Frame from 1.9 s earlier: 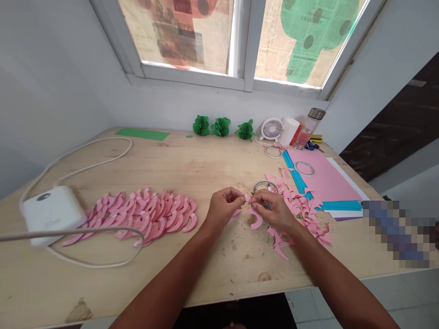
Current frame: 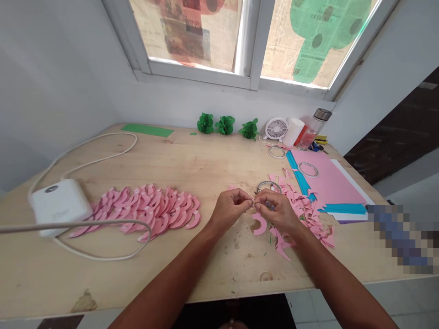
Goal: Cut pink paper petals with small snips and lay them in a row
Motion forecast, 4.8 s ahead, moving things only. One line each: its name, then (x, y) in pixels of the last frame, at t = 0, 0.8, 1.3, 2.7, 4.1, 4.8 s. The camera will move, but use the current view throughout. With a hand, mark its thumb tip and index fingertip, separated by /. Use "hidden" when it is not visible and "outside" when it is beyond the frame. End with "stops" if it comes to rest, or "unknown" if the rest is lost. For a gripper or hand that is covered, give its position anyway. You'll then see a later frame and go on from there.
curved pink paper cutout: (261, 221) (260, 220) (257, 217) (258, 210) (254, 198) (254, 198)
right hand: (257, 205)/(256, 210) (258, 206)/(255, 208) (258, 202)/(256, 204) (261, 197)/(260, 197) (258, 199)/(256, 200) (258, 200)/(255, 201)

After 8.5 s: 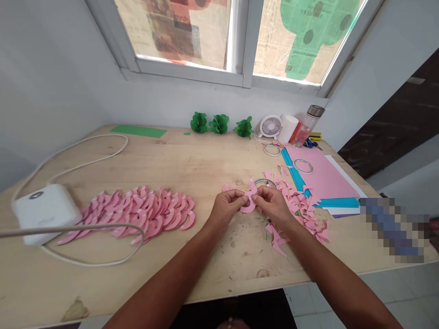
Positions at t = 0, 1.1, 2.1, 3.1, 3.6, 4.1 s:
curved pink paper cutout: (250, 198) (242, 189) (246, 182) (244, 180) (244, 183) (244, 186)
small metal snips: hidden (255, 191) (252, 196) (252, 197) (251, 198) (249, 200)
left hand: (250, 199)/(249, 201) (243, 192)/(241, 191) (245, 197)/(251, 192) (245, 197)/(251, 193) (245, 197)/(250, 196) (242, 200)/(247, 200)
right hand: (252, 196)/(258, 202) (259, 191)/(254, 188) (256, 197)/(250, 191) (256, 198)/(250, 189) (255, 200)/(248, 191) (253, 201)/(247, 192)

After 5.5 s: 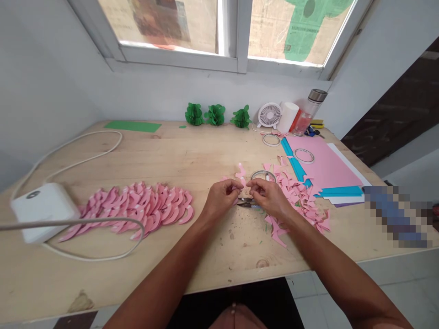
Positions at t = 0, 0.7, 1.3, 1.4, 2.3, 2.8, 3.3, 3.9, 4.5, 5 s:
small metal snips: (246, 204) (246, 205) (247, 195) stops
right hand: (253, 194)/(246, 189) (255, 202)/(247, 199) (255, 197)/(250, 191) (255, 195)/(251, 190) (251, 193)/(250, 192) (251, 192)/(249, 192) (250, 192)/(249, 192) (250, 193)/(249, 193) (250, 195)/(251, 194) (249, 194)/(246, 192)

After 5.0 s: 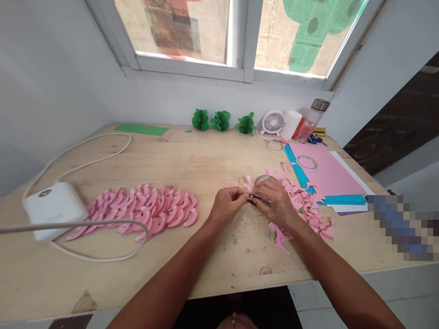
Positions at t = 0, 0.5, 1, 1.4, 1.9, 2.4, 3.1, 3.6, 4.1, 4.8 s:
small metal snips: (252, 199) (252, 200) (254, 198) (254, 198) (254, 198) (262, 187) hidden hidden hidden hidden
left hand: (251, 196)/(252, 200) (251, 196)/(253, 201) (249, 195)/(252, 199) (249, 195)/(253, 197) (249, 194)/(252, 197) (245, 192)/(246, 186) (250, 193)/(241, 181) (253, 194)/(249, 193) (252, 194)/(252, 194) (252, 194)/(255, 195)
right hand: (253, 199)/(251, 197) (254, 199)/(253, 200) (258, 191)/(259, 193) (259, 195)/(260, 196) (257, 198)/(259, 200) (267, 187)/(267, 188) (254, 194)/(257, 199) (255, 192)/(257, 194) stops

